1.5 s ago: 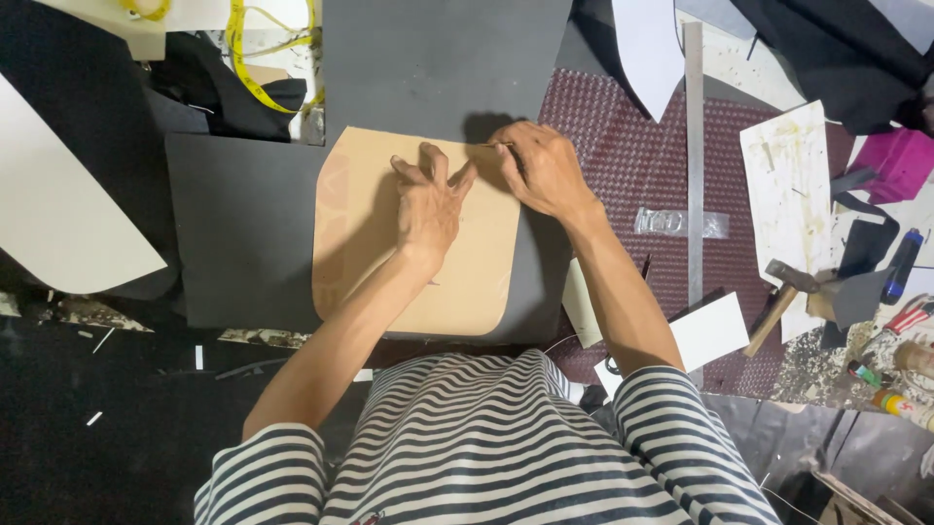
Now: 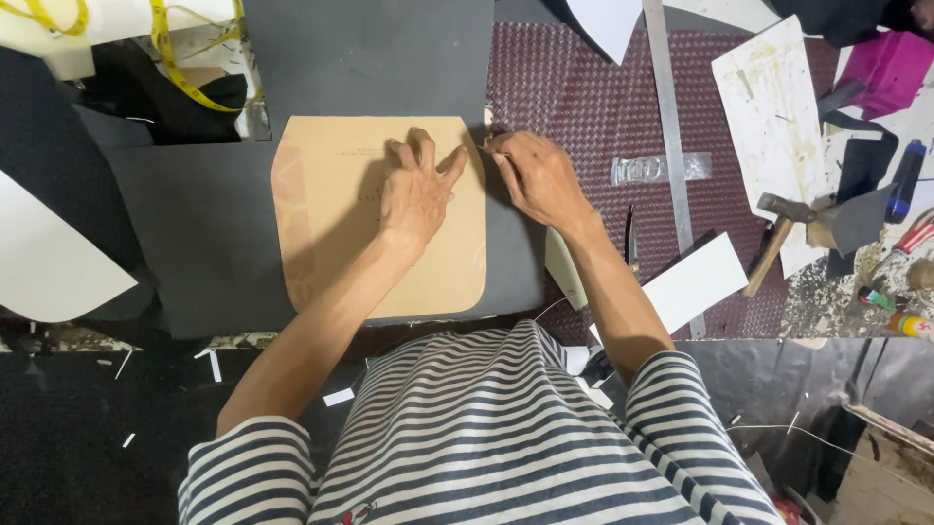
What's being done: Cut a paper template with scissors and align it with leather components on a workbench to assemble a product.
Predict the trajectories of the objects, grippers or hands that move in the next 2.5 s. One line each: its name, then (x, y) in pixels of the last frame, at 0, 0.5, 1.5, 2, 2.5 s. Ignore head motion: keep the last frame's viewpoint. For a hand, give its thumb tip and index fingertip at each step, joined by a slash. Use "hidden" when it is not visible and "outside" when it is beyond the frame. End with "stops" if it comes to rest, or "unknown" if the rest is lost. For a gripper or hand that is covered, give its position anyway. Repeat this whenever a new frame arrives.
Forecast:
thin metal marking tool: (486, 147) (479, 132) (495, 190) (496, 172) (495, 199)
left hand: (450, 198)/(457, 151) (448, 196)/(463, 160) (479, 225)/(469, 155) stops
right hand: (491, 152)/(492, 154) (481, 134)/(481, 136) (501, 194)/(498, 192) (501, 180)/(499, 184) (505, 217)/(497, 208)

